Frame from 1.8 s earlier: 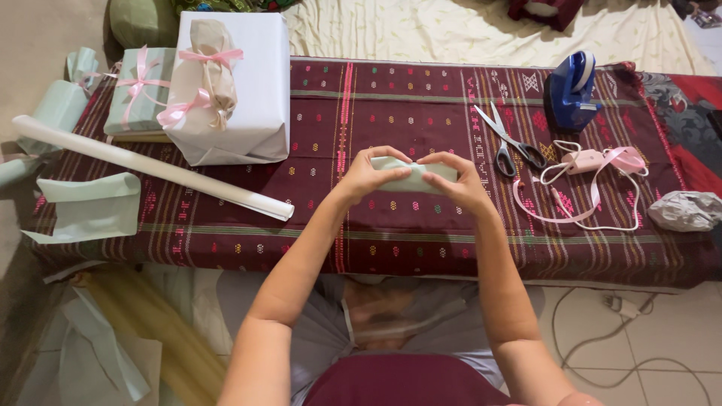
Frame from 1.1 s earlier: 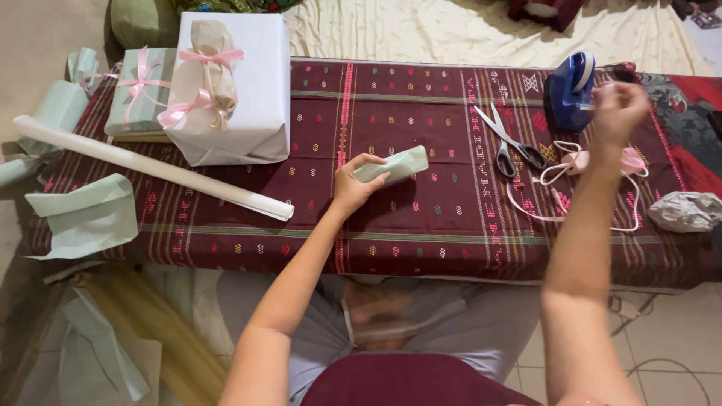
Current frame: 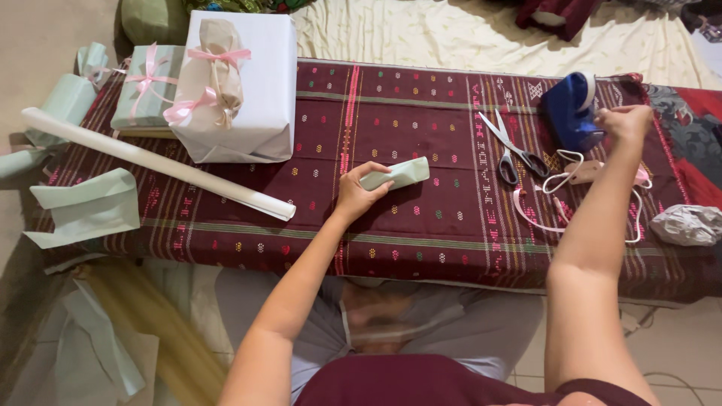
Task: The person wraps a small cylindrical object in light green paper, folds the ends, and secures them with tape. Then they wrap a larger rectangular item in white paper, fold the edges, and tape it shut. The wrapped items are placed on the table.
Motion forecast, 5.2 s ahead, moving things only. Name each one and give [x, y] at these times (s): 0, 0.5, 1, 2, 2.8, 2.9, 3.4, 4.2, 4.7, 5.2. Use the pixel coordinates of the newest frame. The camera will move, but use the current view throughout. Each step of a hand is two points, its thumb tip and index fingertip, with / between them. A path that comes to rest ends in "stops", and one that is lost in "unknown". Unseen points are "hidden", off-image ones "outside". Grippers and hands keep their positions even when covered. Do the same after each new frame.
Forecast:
blue tape dispenser: [572, 112] [568, 115] [570, 115] [562, 118] stops
piece of clear tape: hidden hidden hidden hidden hidden hidden [391, 160] [384, 170] [380, 174] hidden
left hand: [391, 183]/[388, 172] [389, 184]/[386, 171] [389, 183]/[386, 171] [388, 186]/[387, 174] [388, 190]/[386, 175] [390, 188]/[386, 173] [386, 194]/[385, 178] stops
right hand: [598, 107]/[605, 109] [616, 121]/[625, 115] [610, 137]/[618, 129] [597, 142]/[608, 139] [570, 115]/[582, 94] [501, 129]/[507, 101] [399, 163]/[400, 148] [391, 176]/[381, 165] [383, 184]/[383, 167] [388, 184]/[401, 161]

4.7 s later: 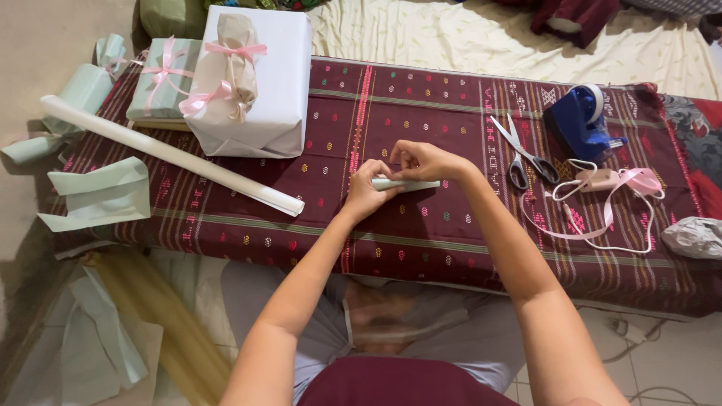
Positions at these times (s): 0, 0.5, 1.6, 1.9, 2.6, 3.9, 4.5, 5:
light green paper wrapper: [405, 184] [406, 182] [407, 178] [411, 181] [411, 163] [424, 156] [422, 166] [414, 176]
left hand: [402, 190]/[389, 179] [400, 189]/[393, 175] [390, 187]/[392, 172] [397, 189]/[400, 166] [416, 155]/[414, 155] [425, 173]/[411, 131] [421, 174]/[419, 147] [414, 159]/[414, 156]
right hand: [395, 180]/[395, 163] [399, 180]/[413, 158] [441, 174]/[415, 164] [428, 175]/[420, 162] [423, 160]/[420, 163] [432, 169]/[451, 144] [436, 164]/[437, 150] [429, 154]/[428, 156]

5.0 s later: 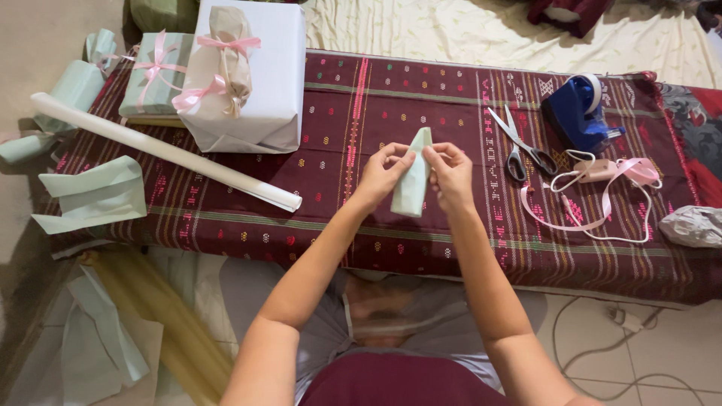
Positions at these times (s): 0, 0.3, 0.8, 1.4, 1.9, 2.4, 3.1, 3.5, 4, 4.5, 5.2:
light green paper wrapper: [413, 173] [405, 178] [405, 169] [394, 154] [396, 120] [392, 127] [400, 156] [398, 170] [404, 177] [401, 178] [367, 153]
small black cylindrical object: hidden hidden hidden hidden [408, 176] [427, 172] [427, 172] hidden hidden hidden [428, 169]
left hand: [412, 155]/[413, 152] [405, 160]/[400, 159] [402, 157]/[392, 150] [387, 142]/[381, 140] [402, 120]/[382, 96] [409, 142]/[388, 112] [409, 186]/[394, 127] [394, 161]/[396, 147] [394, 143]/[394, 144] [392, 144]/[392, 146] [344, 132]/[361, 124]
right hand: [427, 151]/[427, 153] [413, 158]/[414, 162] [416, 155]/[419, 152] [410, 161]/[408, 156] [417, 159]/[406, 149] [415, 167]/[437, 145] [403, 166]/[417, 141] [410, 154]/[418, 140] [418, 148]/[416, 150] [420, 148]/[418, 149] [419, 181]/[430, 152]

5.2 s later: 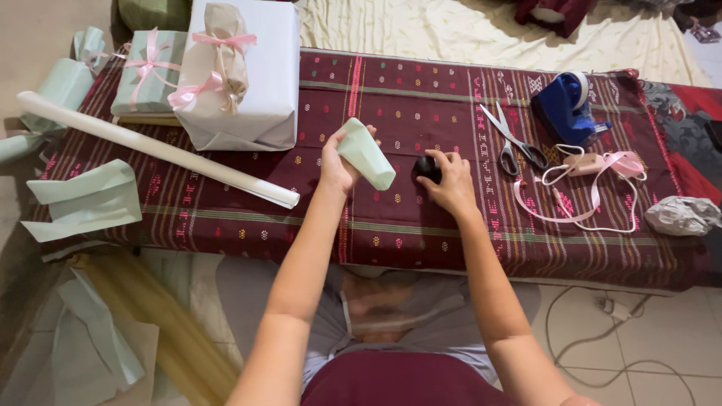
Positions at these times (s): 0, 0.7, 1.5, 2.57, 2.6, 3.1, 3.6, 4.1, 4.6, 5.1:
light green paper wrapper: [365, 153] [367, 146] [361, 144] [379, 156] [378, 155] [387, 163] [391, 161] stops
small black cylindrical object: [426, 168] [433, 168] [410, 169] [414, 176] [414, 176] hidden hidden hidden hidden hidden
left hand: [342, 133]/[359, 124] [344, 134]/[351, 114] [336, 130]/[336, 110] [355, 141]/[358, 119] [355, 141]/[358, 119] [368, 139]/[378, 118] [387, 139]/[395, 126] [389, 149]/[393, 155] [396, 152]/[394, 157] [386, 139]/[386, 135]
right hand: [419, 181]/[428, 151] [429, 181]/[435, 154] [410, 171]/[418, 165] [425, 173]/[414, 164] [424, 175]/[415, 165] [410, 186]/[408, 172] [409, 184]/[407, 171] [405, 190]/[404, 174] [411, 150]/[410, 153] [412, 140]/[411, 142]

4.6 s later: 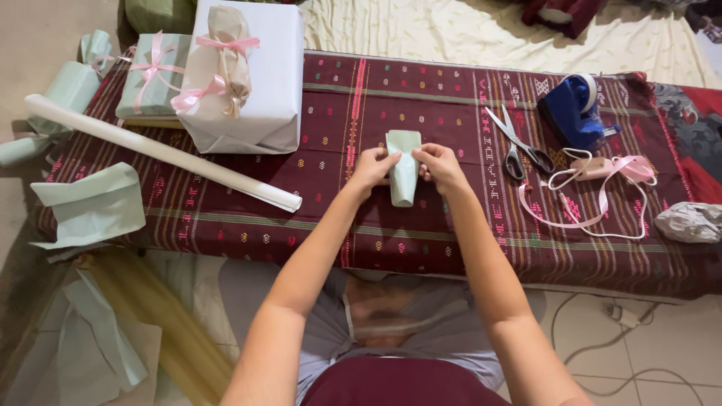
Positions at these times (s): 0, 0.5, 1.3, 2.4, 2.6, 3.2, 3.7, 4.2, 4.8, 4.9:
light green paper wrapper: [403, 167] [400, 163] [402, 165] [388, 145] [399, 146] [404, 133] [401, 164] [396, 160] stops
left hand: [400, 154]/[398, 158] [390, 141]/[390, 136] [392, 137]/[384, 123] [378, 129]/[366, 128] [404, 142]/[393, 136] [410, 149]/[403, 119] [391, 180]/[400, 161] [382, 186]/[379, 182] stops
right hand: [414, 151]/[414, 154] [416, 142]/[414, 143] [418, 138]/[419, 139] [401, 172]/[406, 148] [408, 169]/[418, 150] [419, 180]/[432, 130] [411, 196]/[408, 181] [409, 191]/[410, 187] [406, 181]/[413, 178] [412, 183]/[416, 182]

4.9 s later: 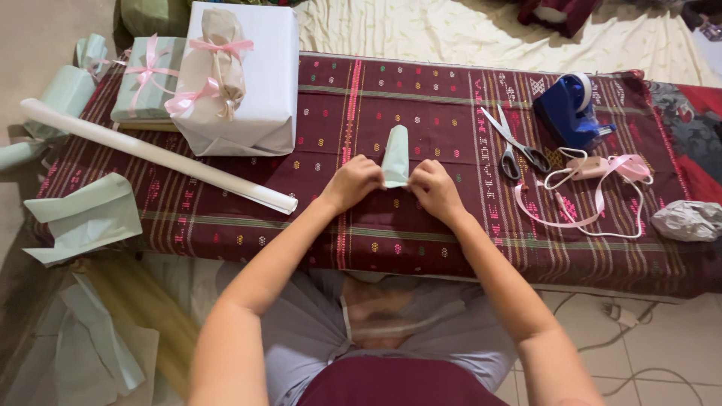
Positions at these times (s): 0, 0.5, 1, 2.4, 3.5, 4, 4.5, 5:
piece of clear tape: hidden hidden hidden [600, 111] hidden [406, 155] [397, 161] hidden
left hand: [382, 185]/[377, 181] [386, 177]/[383, 175] [387, 177]/[378, 162] [417, 205]/[409, 174] [420, 207]/[410, 171] [419, 209]/[410, 174] stops
right hand: [411, 185]/[414, 184] [412, 179]/[419, 180] [406, 179]/[416, 180] [609, 115]/[615, 110] [617, 145]/[636, 126] [411, 168]/[401, 144] [400, 168]/[397, 153] [397, 168]/[392, 153]

